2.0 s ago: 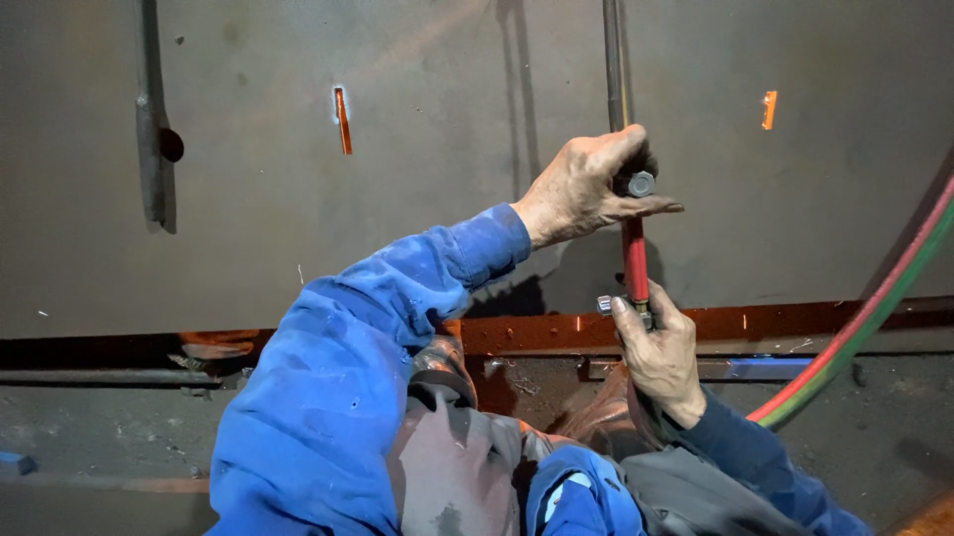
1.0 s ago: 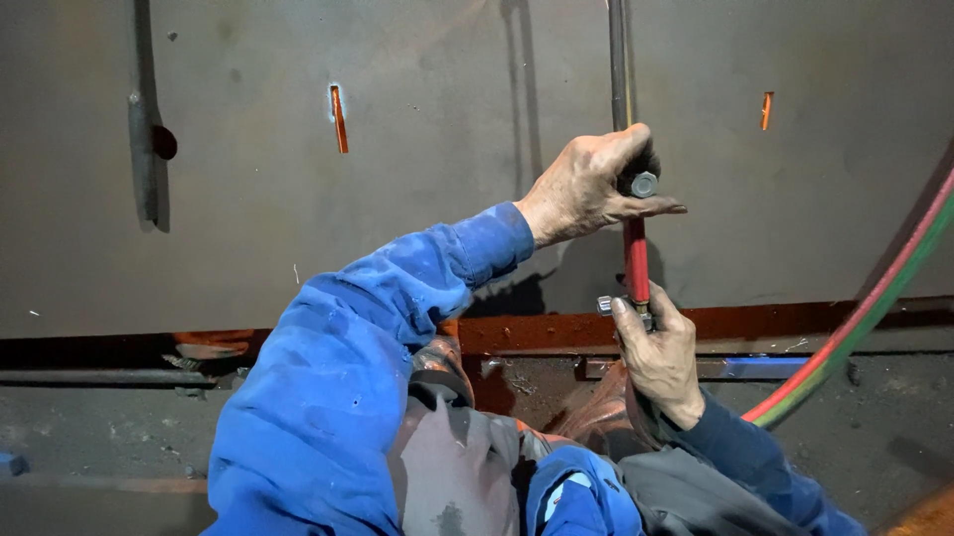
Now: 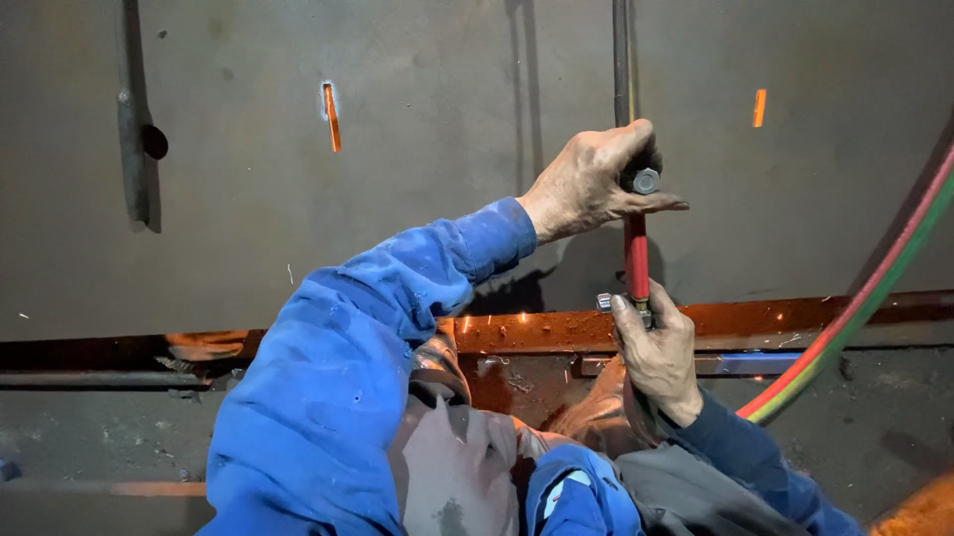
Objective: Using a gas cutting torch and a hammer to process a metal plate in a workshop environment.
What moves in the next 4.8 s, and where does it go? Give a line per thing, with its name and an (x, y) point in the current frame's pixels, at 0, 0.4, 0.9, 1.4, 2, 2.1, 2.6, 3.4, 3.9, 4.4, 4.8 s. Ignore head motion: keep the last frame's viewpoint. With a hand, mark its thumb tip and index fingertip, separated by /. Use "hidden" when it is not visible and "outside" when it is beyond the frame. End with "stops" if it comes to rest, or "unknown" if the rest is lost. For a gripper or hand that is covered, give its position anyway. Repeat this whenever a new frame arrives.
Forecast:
left hand: (678, 209)/(638, 164) (681, 208)/(641, 165) (685, 210)/(646, 165) (688, 209)/(650, 165) (691, 209)/(655, 166) (692, 209)/(657, 167) (697, 209)/(658, 165) (700, 210)/(660, 164) stops

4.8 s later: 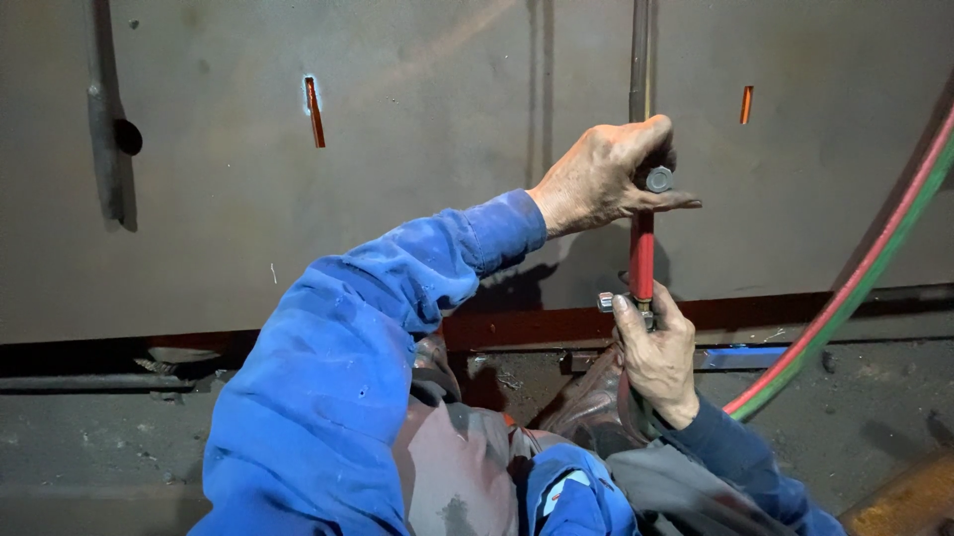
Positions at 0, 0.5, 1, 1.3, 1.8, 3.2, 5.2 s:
gas cutting torch with red handle: (642, 216) (653, 228) (688, 188) (699, 179) (702, 176) (714, 188) outside
metal chipping hammer: (97, 89) (97, 89) (97, 89) (97, 89) (131, 49) outside outside
left hand: (692, 207)/(656, 161) (689, 220)/(696, 180) (482, 106)/(485, 66) (158, 118)/(98, 108) (192, 115)/(185, 123) (430, 88)/(412, 113) outside
right hand: (619, 302)/(622, 281) (624, 311)/(623, 288) (640, 301)/(645, 269) (651, 292)/(651, 262) (650, 294)/(650, 266) (661, 302)/(662, 268) (868, 86)/(866, 68)

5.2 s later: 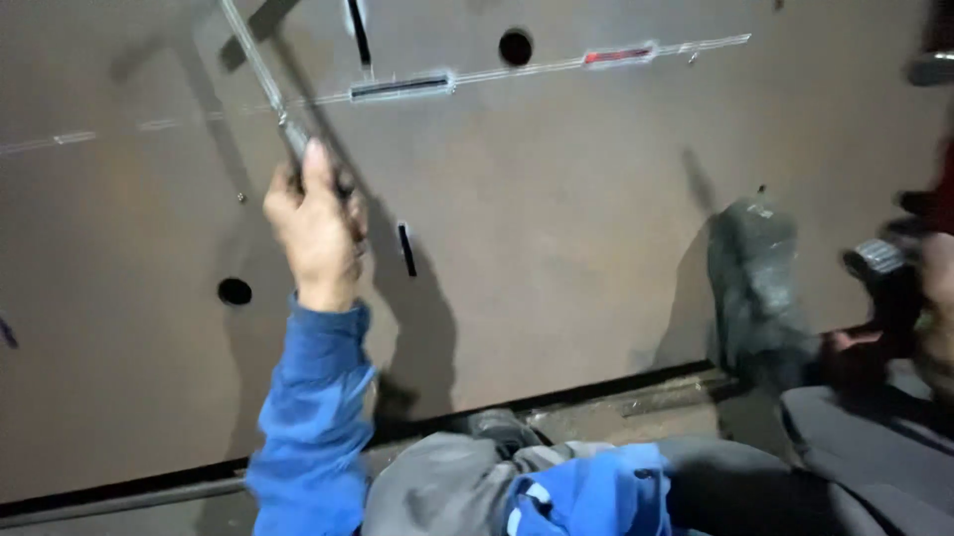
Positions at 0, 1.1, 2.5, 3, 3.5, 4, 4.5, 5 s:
gas cutting torch with red handle: (945, 141) outside outside outside outside outside outside outside
metal chipping hammer: (265, 82) (358, 15) outside stops
left hand: (321, 149)/(334, 172) (356, 104)/(343, 113) outside outside outside outside outside outside
right hand: (884, 241)/(877, 218) outside outside outside outside outside outside outside

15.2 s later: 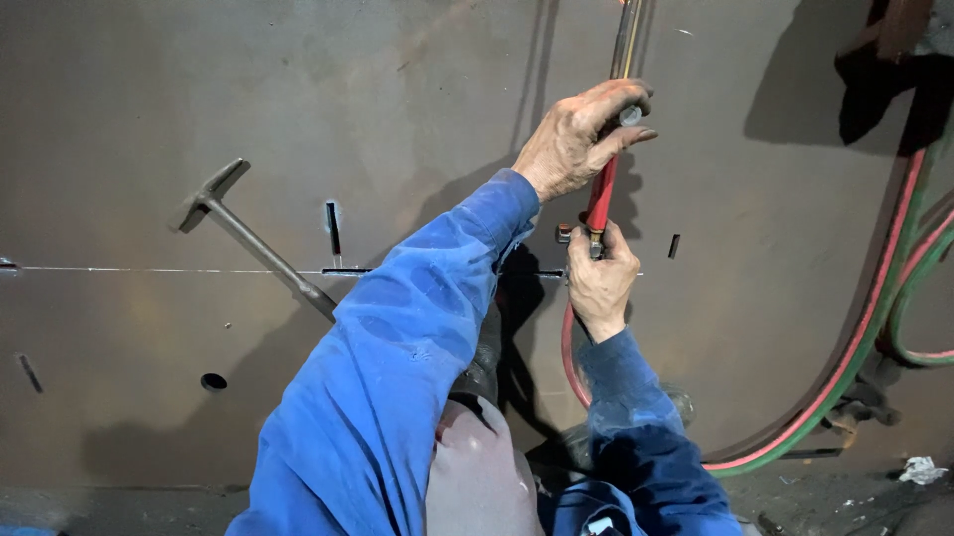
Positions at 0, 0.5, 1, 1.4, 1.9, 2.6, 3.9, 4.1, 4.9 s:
left hand: (648, 136)/(641, 104) (647, 137)/(639, 102) (650, 141)/(639, 105) (650, 141)/(640, 103) (653, 139)/(643, 99) (649, 137)/(638, 97) (651, 138)/(630, 97) (651, 138)/(628, 99) (647, 137)/(622, 98)

